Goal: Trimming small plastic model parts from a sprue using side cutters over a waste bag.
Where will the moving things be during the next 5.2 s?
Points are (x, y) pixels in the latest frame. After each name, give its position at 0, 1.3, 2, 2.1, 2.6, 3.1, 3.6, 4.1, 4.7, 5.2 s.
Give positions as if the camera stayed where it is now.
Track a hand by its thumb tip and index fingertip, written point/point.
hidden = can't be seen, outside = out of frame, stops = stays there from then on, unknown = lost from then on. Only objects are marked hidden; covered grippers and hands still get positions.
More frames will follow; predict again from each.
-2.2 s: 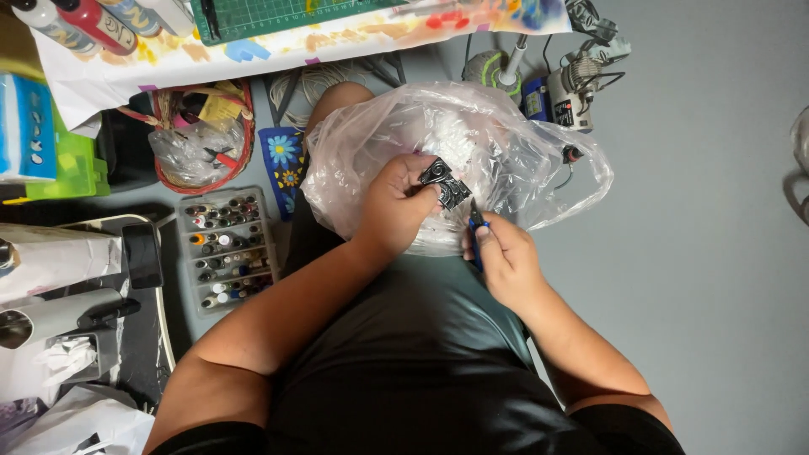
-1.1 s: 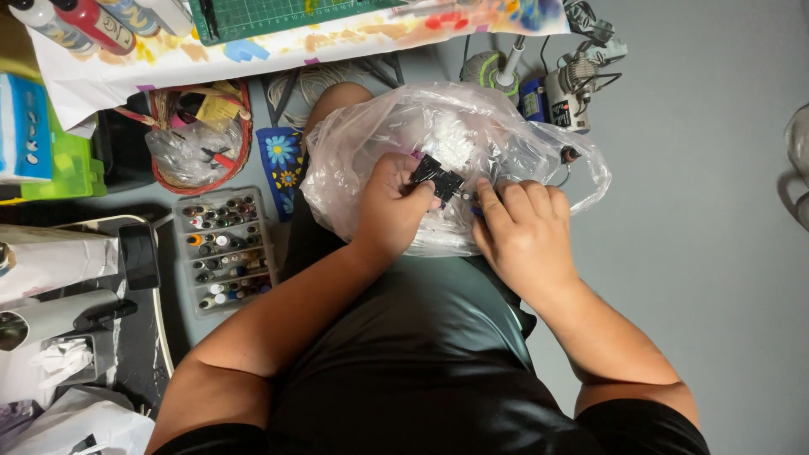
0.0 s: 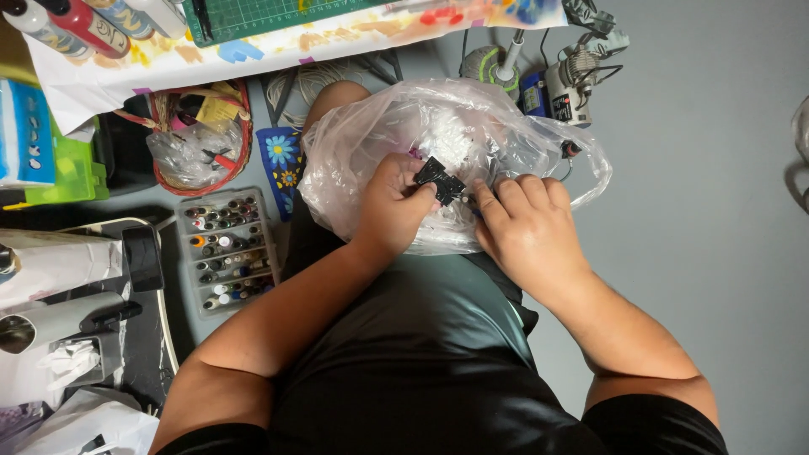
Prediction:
blue-handled side cutters: (475, 207) (496, 211) (479, 203) (478, 202) (482, 208) (489, 219) (488, 217) (492, 216) stops
left hand: (432, 186)/(426, 171) (430, 184)/(425, 169) (434, 188)/(422, 176) (430, 187)/(420, 175) (435, 190)/(436, 153) (441, 193)/(432, 173) (439, 195)/(430, 181) (441, 197)/(435, 188) stops

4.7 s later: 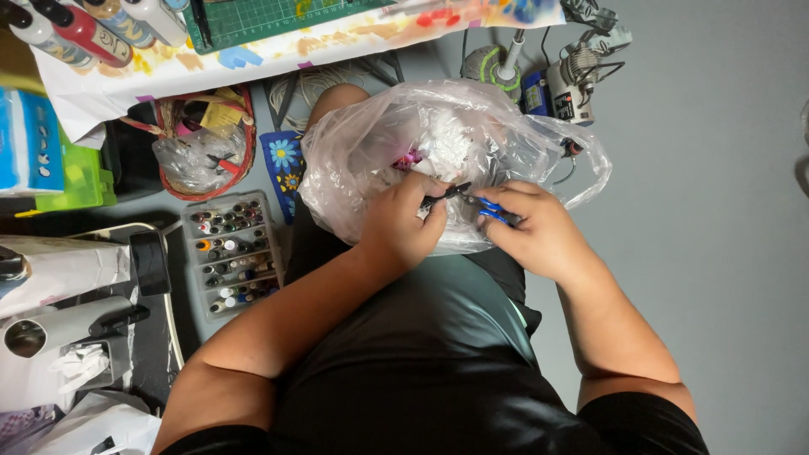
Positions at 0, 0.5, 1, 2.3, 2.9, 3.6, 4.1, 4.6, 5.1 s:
black plastic model part: (445, 193) (443, 194) (443, 193) (431, 185) (422, 179) (407, 171) (413, 177) (425, 176) (422, 180)
blue-handled side cutters: (492, 210) (492, 210) (491, 209) (490, 199) (481, 179) (458, 200) (456, 197) (455, 197) (455, 203)
left hand: (435, 195)/(439, 192) (435, 196)/(435, 191) (434, 196)/(434, 192) (430, 189)/(425, 168) (417, 181)/(414, 157) (399, 175)/(389, 154) (413, 182)/(404, 168) (417, 182)/(417, 182) (409, 186)/(409, 178)
right hand: (484, 218)/(477, 195) (484, 217)/(479, 193) (482, 217)/(476, 194) (489, 199)/(477, 189) (452, 195)/(463, 167) (452, 214)/(454, 187) (445, 207)/(452, 187) (453, 207)/(453, 193) (452, 210)/(447, 196)

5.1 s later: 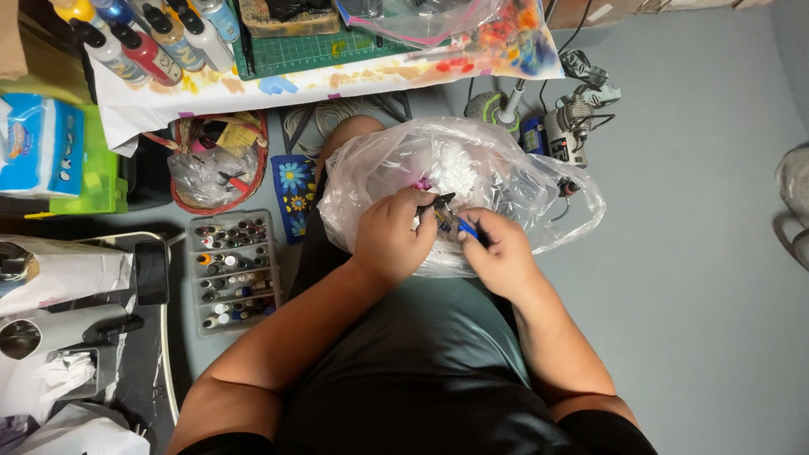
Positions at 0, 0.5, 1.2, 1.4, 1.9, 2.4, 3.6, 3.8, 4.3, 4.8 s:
black plastic model part: (437, 202) (427, 201) (428, 198) (428, 196) (427, 190) (431, 189) (431, 191) (434, 195) stops
blue-handled side cutters: (465, 226) (469, 233) (485, 230) (510, 221) (478, 213) (475, 213) (490, 231) (488, 229) (477, 237) (466, 229)
left hand: (424, 207)/(425, 199) (422, 204)/(420, 186) (435, 210)/(428, 165) (433, 207)/(423, 175) (428, 195)/(421, 177) (432, 198)/(425, 179) (424, 203)/(417, 165) (434, 205)/(428, 170) (429, 208)/(426, 160) (433, 212)/(429, 166)
right hand: (462, 232)/(458, 220) (475, 242)/(463, 229) (490, 223)/(478, 187) (493, 226)/(497, 209) (447, 219)/(465, 203) (449, 218)/(455, 207) (486, 225)/(482, 190) (487, 222)/(471, 194) (477, 245)/(461, 218) (459, 232)/(455, 201)

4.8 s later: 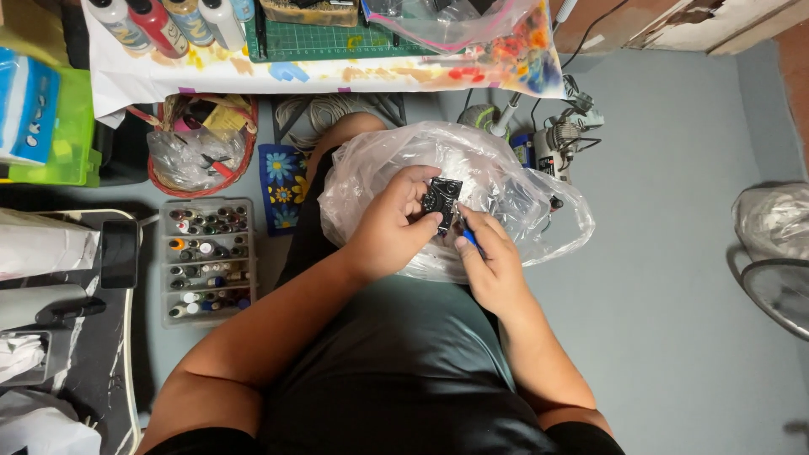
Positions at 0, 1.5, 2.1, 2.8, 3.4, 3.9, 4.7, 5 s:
black plastic model part: (441, 203) (444, 210) (448, 214) (450, 217) (459, 199) (473, 204) (489, 197) (475, 199)
blue-handled side cutters: (468, 235) (469, 232) (472, 237) (474, 238) (500, 215) (517, 207) (523, 204) (516, 208)
left hand: (436, 215)/(437, 170) (444, 224)/(442, 180) (448, 229)/(456, 188) (447, 230)/(460, 192) (450, 210)/(462, 182) (439, 200)/(429, 203) (441, 216)/(419, 222) (476, 224)/(465, 186)
right hand: (461, 237)/(459, 207) (467, 237)/(465, 211) (468, 239)/(465, 211) (473, 242)/(464, 218) (496, 221)/(491, 197) (494, 209)/(514, 186) (503, 203)/(517, 184) (494, 206)/(514, 186)

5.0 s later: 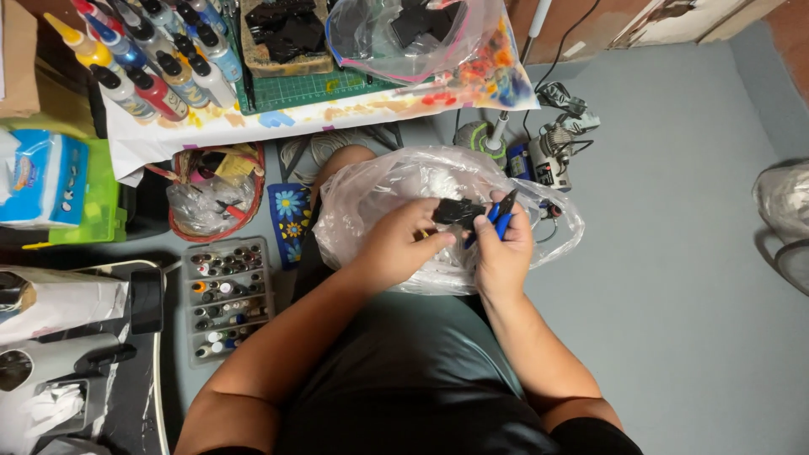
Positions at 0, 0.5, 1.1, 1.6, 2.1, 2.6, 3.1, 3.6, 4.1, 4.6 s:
black plastic model part: (459, 212) (423, 207) (423, 206) (414, 204) (417, 205) (423, 208) (417, 208) stops
blue-handled side cutters: (501, 216) (466, 226) (453, 234) stops
left hand: (460, 236)/(447, 201) (430, 197)/(425, 210) (429, 199)/(429, 209) (419, 195)/(418, 207) (423, 198)/(426, 210) (430, 203)/(430, 214) (423, 199)/(423, 213) (428, 202)/(429, 213) (428, 203)/(430, 211) (419, 203)/(417, 211)
right hand: (479, 217)/(496, 196) (466, 231)/(460, 209) (448, 238)/(445, 213) (451, 235)/(445, 213) (444, 236)/(440, 212) (450, 236)/(449, 216) (450, 238)/(443, 220) (447, 237)/(440, 219) (447, 235)/(441, 218) (455, 241)/(440, 231)

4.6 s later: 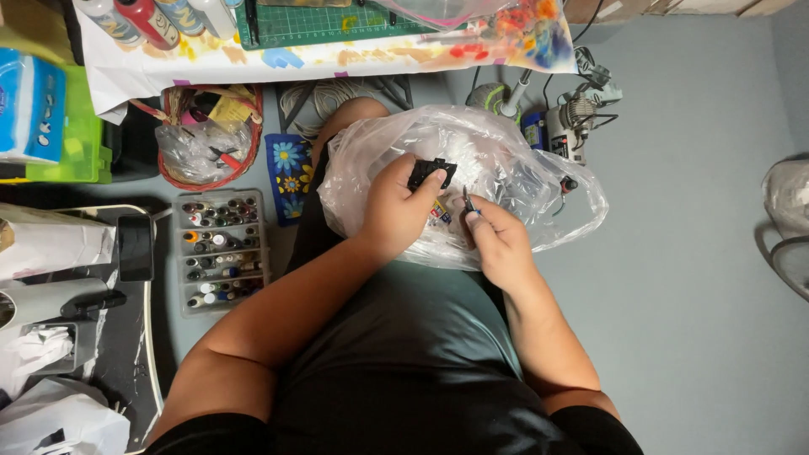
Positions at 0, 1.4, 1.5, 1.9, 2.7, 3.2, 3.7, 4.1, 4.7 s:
black plastic model part: (434, 173) (436, 178) (436, 177) (437, 179) (438, 179) (443, 186) (446, 193) stops
blue-handled side cutters: (469, 206) (464, 215) (469, 218) (473, 216) (470, 215) (495, 211) (493, 213) (490, 220) (493, 221)
left hand: (438, 169)/(434, 177) (442, 174)/(440, 179) (442, 174)/(440, 181) (446, 171)/(442, 182) (447, 172)/(445, 184) (454, 184)/(449, 191) (459, 191)/(455, 193) (455, 196)/(449, 199) (449, 190)/(443, 193)
right hand: (471, 213)/(456, 201) (468, 216)/(449, 212) (472, 214)/(451, 208) (465, 214)/(465, 197) (466, 215)/(462, 202) (483, 213)/(484, 190) (484, 218)/(479, 199) (484, 224)/(472, 209) (484, 224)/(474, 208)

